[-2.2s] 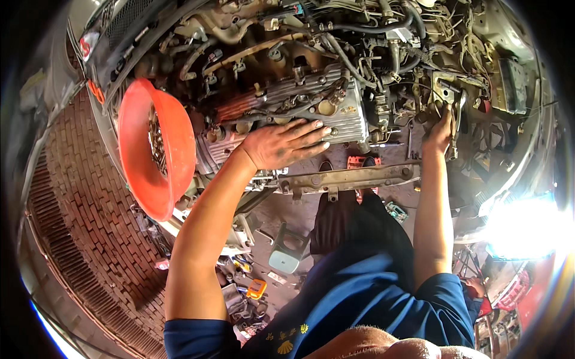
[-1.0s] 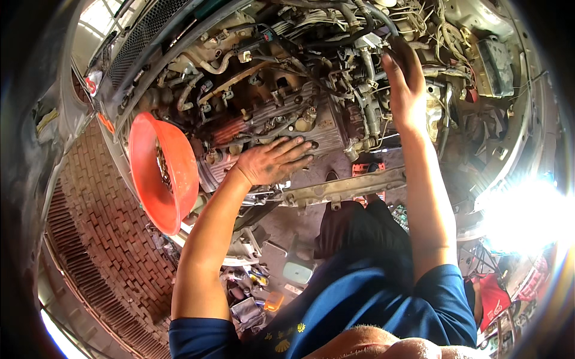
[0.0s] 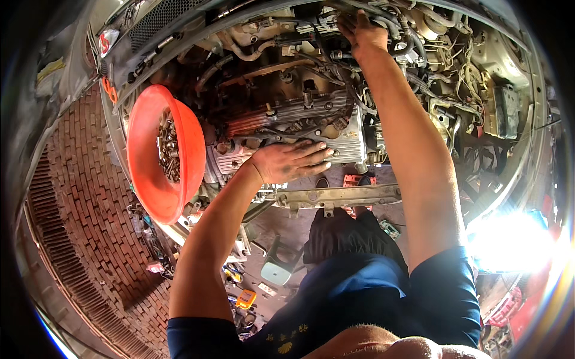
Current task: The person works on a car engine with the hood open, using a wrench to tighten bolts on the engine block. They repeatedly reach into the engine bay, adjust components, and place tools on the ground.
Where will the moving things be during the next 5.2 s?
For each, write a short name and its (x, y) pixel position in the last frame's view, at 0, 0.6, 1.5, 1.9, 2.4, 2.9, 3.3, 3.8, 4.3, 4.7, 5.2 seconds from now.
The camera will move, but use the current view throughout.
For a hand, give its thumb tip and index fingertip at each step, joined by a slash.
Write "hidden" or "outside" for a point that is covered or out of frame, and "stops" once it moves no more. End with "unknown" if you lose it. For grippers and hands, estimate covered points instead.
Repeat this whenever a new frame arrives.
left hand: (299, 168)/(328, 163) (300, 170)/(324, 164) (305, 167)/(330, 161) (327, 154)/(342, 148) (296, 259)/(293, 249) (290, 296)/(293, 297) (317, 295)/(316, 293) (319, 299)/(318, 298) (290, 286)/(291, 285) (306, 288)/(306, 287) (290, 286)/(291, 284)
right hand: (359, 12)/(351, 14) (368, 93)/(365, 86) (361, 109)/(365, 106) (377, 91)/(386, 81) (396, 65)/(414, 66) (384, 60)/(403, 67) (374, 56)/(389, 58) (375, 59)/(392, 59) (381, 67)/(396, 74) (383, 63)/(400, 72) (388, 63)/(402, 69)

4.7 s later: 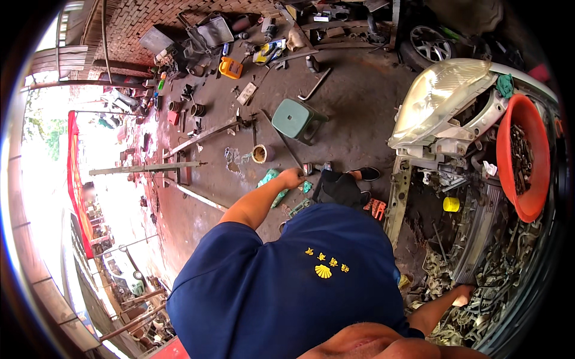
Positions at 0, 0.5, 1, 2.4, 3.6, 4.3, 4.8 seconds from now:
left hand: (305, 179)/(301, 176) (310, 162)/(306, 159) (302, 160)/(297, 158) (481, 239)/(496, 241) stops

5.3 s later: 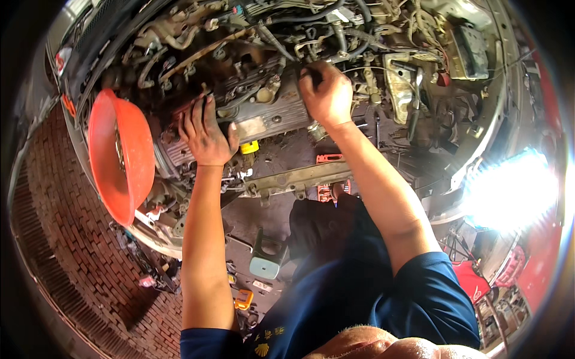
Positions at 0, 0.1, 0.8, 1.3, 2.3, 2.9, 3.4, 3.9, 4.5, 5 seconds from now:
curved dark rubber hose: (362, 7) (362, 7) outside outside outside stops
hose with bent metal pipe end: hidden hidden hidden hidden (376, 12) (284, 25) outside outside outside (278, 33)
left hand: (233, 120)/(209, 97) (232, 121)/(207, 97) (232, 122)/(208, 98) (227, 126)/(204, 103) (234, 121)/(213, 96) (233, 123)/(212, 96) (226, 126)/(203, 104) (222, 133)/(199, 113) (235, 122)/(214, 96) (235, 124)/(216, 97)
right hand: (304, 76)/(309, 70) (302, 76)/(309, 70) (377, 4)/outside outside (365, 16)/outside (309, 7)/(301, 13) outside outside outside (274, 14)/(275, 21)

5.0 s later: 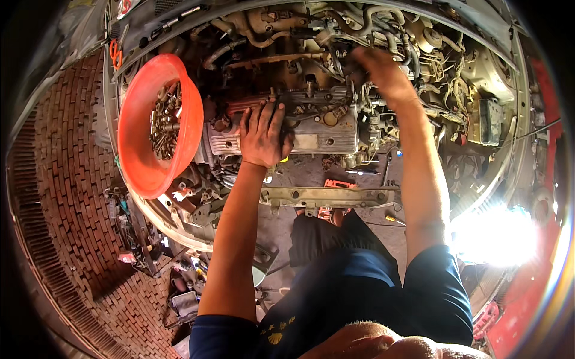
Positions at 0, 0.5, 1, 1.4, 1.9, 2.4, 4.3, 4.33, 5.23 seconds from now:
curved dark rubber hose: (376, 13) (374, 11) (357, 20) (354, 15) (353, 8) (346, 8) hidden hidden hidden
hose with bent metal pipe end: (358, 72) (349, 160) stops
right hand: (355, 52)/(350, 56) (350, 22)/(352, 11) (335, 14)/(340, 6) (337, 6)/(346, 3) (342, 8)/(340, 1) (329, 1)/outside (356, 204)/(359, 193) (363, 214)/(365, 204) (383, 252)/(384, 252)

